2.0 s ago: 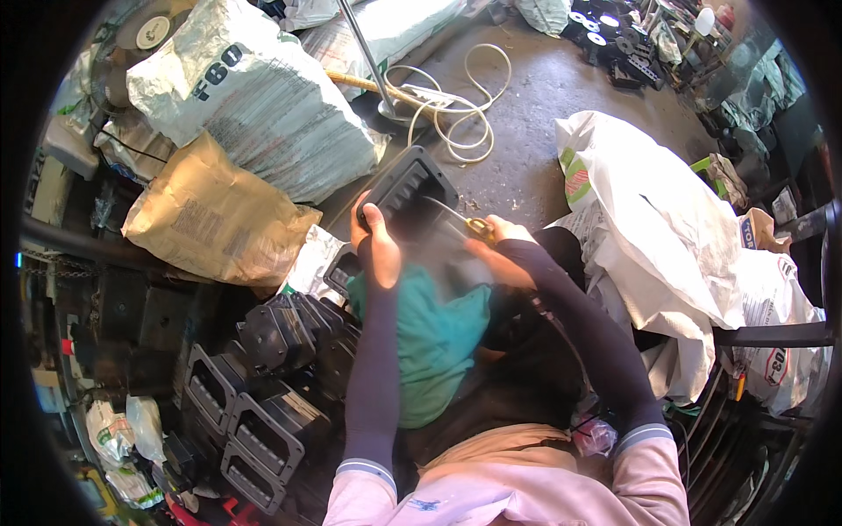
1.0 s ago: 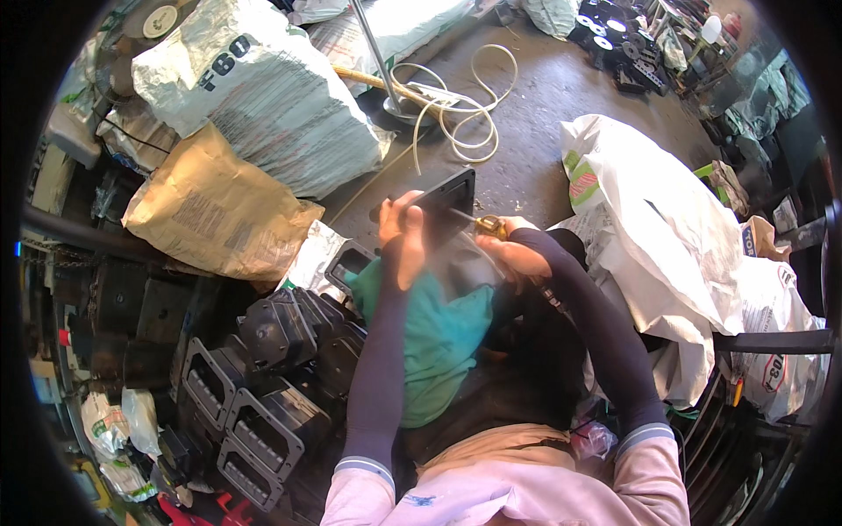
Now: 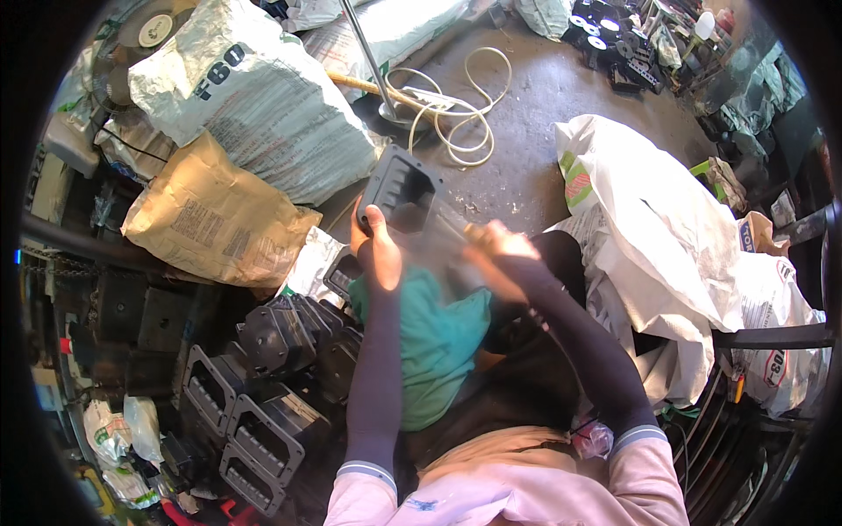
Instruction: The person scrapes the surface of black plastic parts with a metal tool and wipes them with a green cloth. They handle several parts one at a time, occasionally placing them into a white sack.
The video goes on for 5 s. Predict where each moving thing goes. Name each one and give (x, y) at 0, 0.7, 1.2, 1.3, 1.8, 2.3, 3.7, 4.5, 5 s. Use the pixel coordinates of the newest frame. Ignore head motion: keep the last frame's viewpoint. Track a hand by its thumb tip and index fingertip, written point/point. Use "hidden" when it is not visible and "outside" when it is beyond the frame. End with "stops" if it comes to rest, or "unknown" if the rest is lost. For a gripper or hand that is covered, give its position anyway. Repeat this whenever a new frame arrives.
black plastic recessed handle housing: (400, 196) (428, 196) (412, 194) (399, 192) (392, 189) (396, 191) (389, 192) (405, 192) (409, 194)
metal scraper with yellow handle: (470, 234) (472, 213) (495, 242) (486, 253) (470, 237) (424, 215) (446, 242) (444, 206) (499, 230)
left hand: (365, 204)/(368, 198) (413, 222)/(408, 202) (403, 206)/(400, 204) (393, 203)/(388, 199) (380, 201)/(350, 216) (395, 205)/(370, 209) (370, 202)/(388, 199) (399, 212)/(369, 202) (410, 218)/(380, 190)
right hand: (465, 252)/(486, 242) (467, 223)/(461, 232) (486, 263)/(498, 250) (483, 275)/(495, 258) (463, 258)/(475, 248) (418, 235)/(441, 219) (440, 261)/(450, 240) (438, 227)/(448, 232) (495, 266)/(511, 246)

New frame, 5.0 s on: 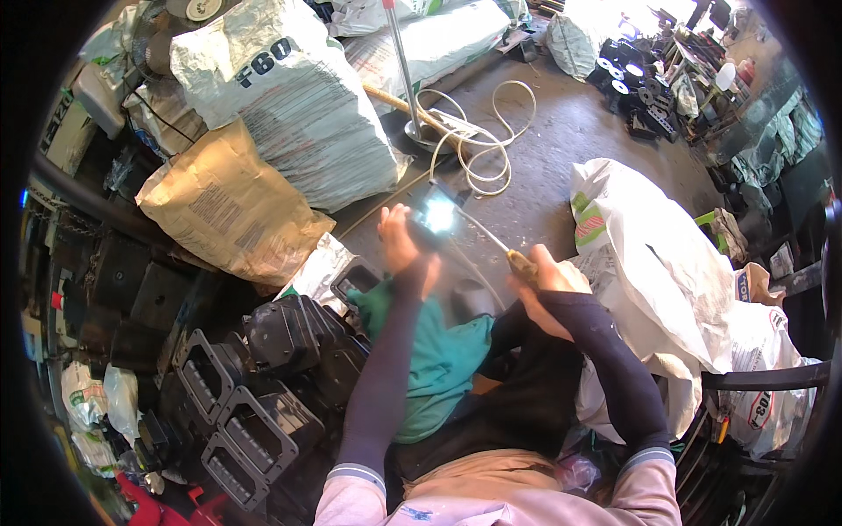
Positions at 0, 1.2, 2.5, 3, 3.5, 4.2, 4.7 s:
black plastic recessed handle housing: (433, 216) (405, 211) (359, 517) (296, 524) outside outside (271, 521)
metal scraper with yellow handle: (517, 260) (490, 263) hidden hidden hidden hidden hidden
left hand: (431, 238)/(406, 208) (402, 226)/(395, 218) (366, 495)/(350, 481) outside outside outside (281, 525)/outside
right hand: (509, 293)/(526, 277) (482, 283)/(504, 273) (478, 260)/(475, 251) (492, 277)/(493, 268) (497, 282)/(498, 272) (504, 285)/(505, 277) (504, 287)/(505, 279)

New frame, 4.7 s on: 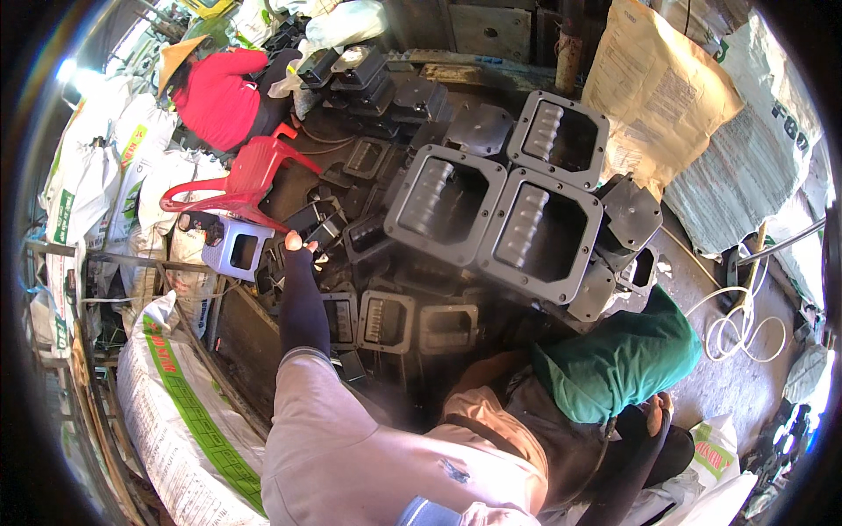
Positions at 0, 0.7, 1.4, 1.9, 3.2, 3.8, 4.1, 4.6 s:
black plastic recessed handle housing: (313, 225) (398, 273) hidden hidden hidden hidden hidden hidden
black plastic recessed handle housing: (639, 267) (639, 267) (619, 257) (660, 245) (736, 311) (731, 312) (729, 305) (735, 313)
metal scraper with yellow handle: hidden (641, 394) (655, 402) (667, 408) (734, 371) (736, 358) (720, 379) (721, 371)
left hand: (310, 235)/(294, 225) (529, 346)/(530, 334) (618, 267)/(611, 266) (656, 243)/(652, 242) (732, 320)/(722, 282) (727, 324)/(710, 285) (727, 315)/(702, 282) (731, 323)/(709, 281)
right hand: (651, 395)/(654, 392) (640, 394)/(643, 390) (594, 411)/(601, 407) (649, 423)/(652, 428) (723, 378)/(726, 376) (725, 364)/(729, 367) (711, 390)/(716, 385) (716, 380)/(719, 384)

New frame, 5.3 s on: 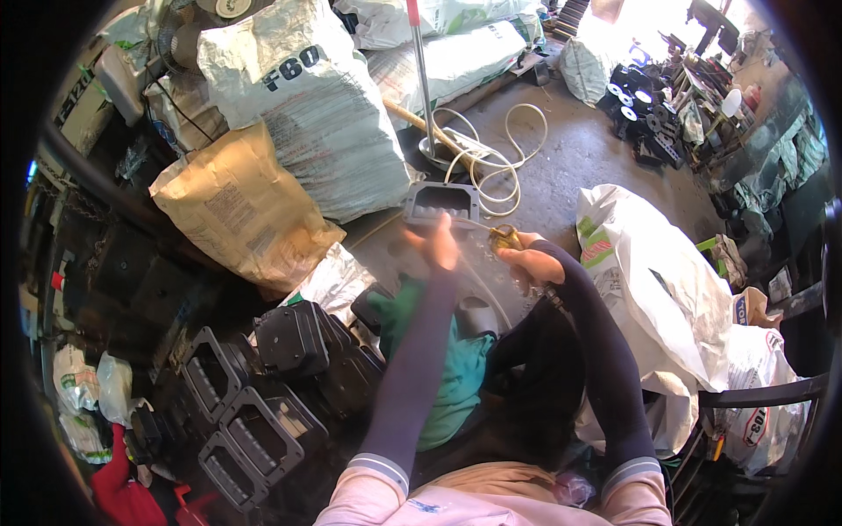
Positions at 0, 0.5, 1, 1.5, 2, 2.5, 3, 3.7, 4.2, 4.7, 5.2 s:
black plastic recessed handle housing: (442, 204) (441, 206) (447, 207) (443, 206) (443, 204) (448, 199) (447, 200) (436, 223) (441, 223) (450, 206) (475, 215)
metal scraper with yellow handle: (503, 237) (489, 229) (469, 232) (493, 237) (509, 232) (503, 239) (487, 227) (499, 297) (514, 263) (508, 289) (554, 264)
left hand: (443, 214)/(406, 222) (431, 216)/(403, 229) (442, 217)/(419, 223) (441, 216)/(411, 230) (436, 214)/(410, 219) (439, 213)/(412, 219) (440, 213)/(417, 222) (427, 241)/(404, 235) (436, 245)/(407, 228) (452, 241)/(442, 206) (460, 246)/(485, 226)
right hand: (502, 253)/(499, 251) (482, 247)/(483, 245) (464, 241)/(471, 232) (501, 253)/(505, 240) (503, 253)/(517, 246) (497, 256)/(497, 249) (480, 243)/(484, 235) (503, 316)/(511, 295) (507, 295)/(517, 279) (520, 312)/(526, 292) (544, 305)/(553, 289)

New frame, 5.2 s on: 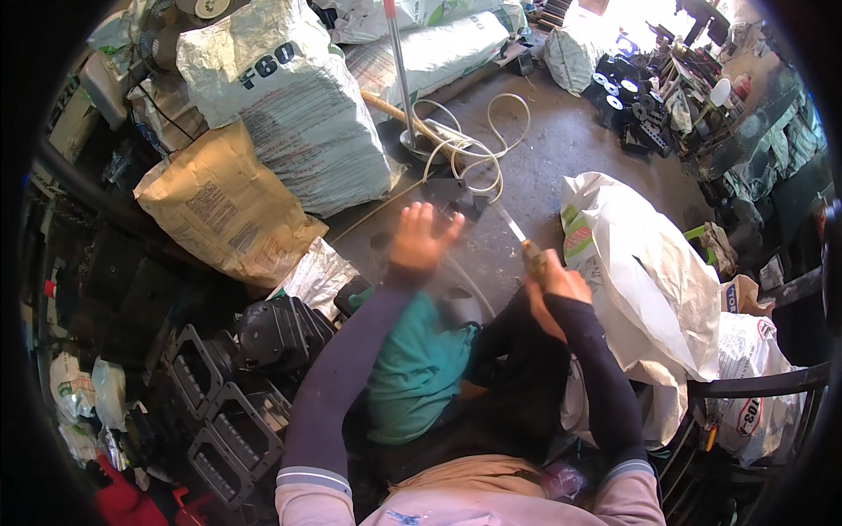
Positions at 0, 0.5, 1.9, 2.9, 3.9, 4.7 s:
black plastic recessed handle housing: (450, 204) (454, 207) (396, 211) (401, 212) (415, 209) (399, 221)
metal scraper with yellow handle: (530, 251) (540, 253) (482, 307) (480, 282) (470, 265) (483, 297)
left hand: (436, 236)/(460, 215) (448, 241)/(471, 222) (391, 226)/(393, 220) (405, 223)/(359, 216) (410, 233)/(371, 208) (378, 230)/(358, 221)
right hand: (520, 294)/(530, 277) (528, 267)/(539, 262) (498, 340)/(505, 328) (478, 304)/(488, 283) (479, 285)/(491, 261) (488, 313)/(504, 296)

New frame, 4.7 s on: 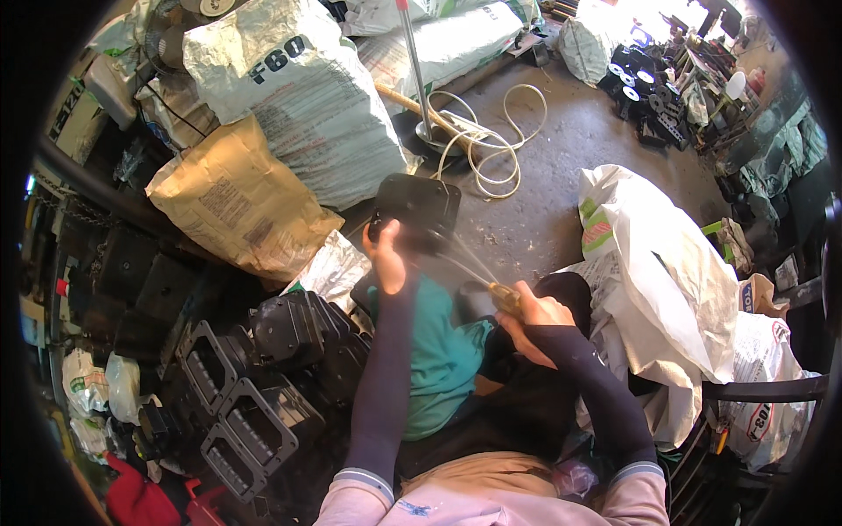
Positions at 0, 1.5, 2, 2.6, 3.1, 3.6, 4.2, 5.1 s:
black plastic recessed handle housing: (416, 214) (417, 213) (425, 211) (436, 214) (424, 210) (416, 216) (425, 187) (442, 212)
metal scraper with yellow handle: (501, 293) (519, 271) (501, 270) (518, 248) (538, 252) (501, 272) (520, 289) (509, 251)
left hand: (395, 224)/(374, 215) (399, 228)/(383, 207) (433, 240)/(401, 202) (443, 246)/(417, 204) (417, 233)/(401, 204) (406, 225)/(387, 213) (435, 207)/(407, 174) (450, 249)/(459, 217)
right hand: (506, 310)/(522, 292) (515, 297)/(530, 281) (509, 286)/(526, 269) (519, 273)/(535, 255) (532, 274)/(545, 262) (494, 304)/(510, 282) (517, 315)/(522, 288) (510, 275)/(522, 256)

